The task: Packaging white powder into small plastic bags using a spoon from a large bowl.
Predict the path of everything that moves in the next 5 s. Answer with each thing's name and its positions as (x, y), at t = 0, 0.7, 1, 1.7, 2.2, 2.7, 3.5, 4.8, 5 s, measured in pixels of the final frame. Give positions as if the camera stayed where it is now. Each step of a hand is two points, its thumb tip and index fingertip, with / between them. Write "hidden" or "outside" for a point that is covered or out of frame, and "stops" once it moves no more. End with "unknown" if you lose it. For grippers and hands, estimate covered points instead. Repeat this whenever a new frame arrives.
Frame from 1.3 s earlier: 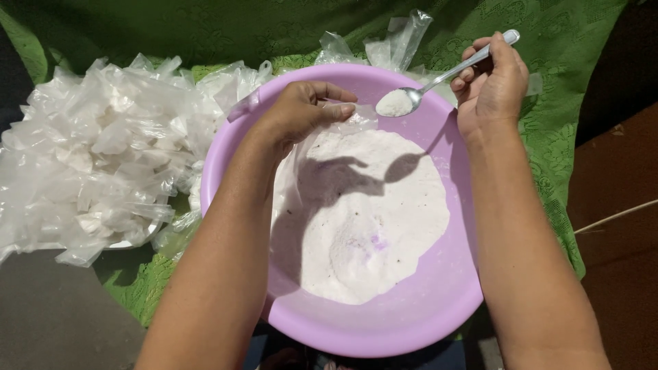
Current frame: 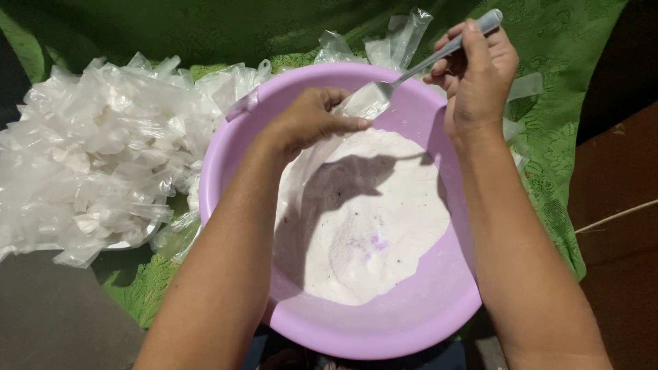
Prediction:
metal spoon: (426, 64) (392, 94) (364, 120) (449, 68) (446, 66) (439, 66) (422, 77) (397, 108) (355, 154)
long narrow clear plastic bag: (314, 154) (299, 148) (302, 149) (309, 162) (310, 163) (308, 167) (312, 173) (314, 158) (316, 157)
left hand: (366, 128)/(364, 112) (332, 98)/(326, 91) (340, 96)/(330, 94) (359, 142)/(352, 118) (364, 139)/(360, 109) (369, 148)/(357, 106) (375, 159)/(375, 139) (362, 121)/(353, 99) (363, 124)/(354, 105)
right hand: (467, 23)/(456, 32) (428, 53)/(417, 56) (384, 92)/(379, 94) (492, 37)/(486, 38) (501, 24)/(489, 31) (495, 23)/(482, 33) (477, 22)/(461, 36) (430, 59)/(419, 64) (371, 113)/(366, 118)

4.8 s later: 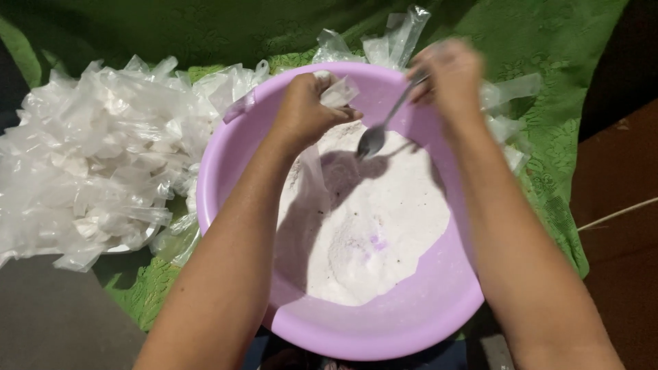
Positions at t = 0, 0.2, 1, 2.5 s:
metal spoon: (396, 107) (354, 153) (441, 68) (376, 196)
long narrow clear plastic bag: (313, 157) (314, 157) (318, 164) (368, 85)
left hand: (360, 120)/(351, 98) (361, 123)/(353, 104) (367, 143)/(347, 97) (347, 179)/(319, 149)
right hand: (428, 57)/(417, 62) (369, 112)/(365, 117) (488, 35)/(482, 33) (402, 27)/(383, 22)

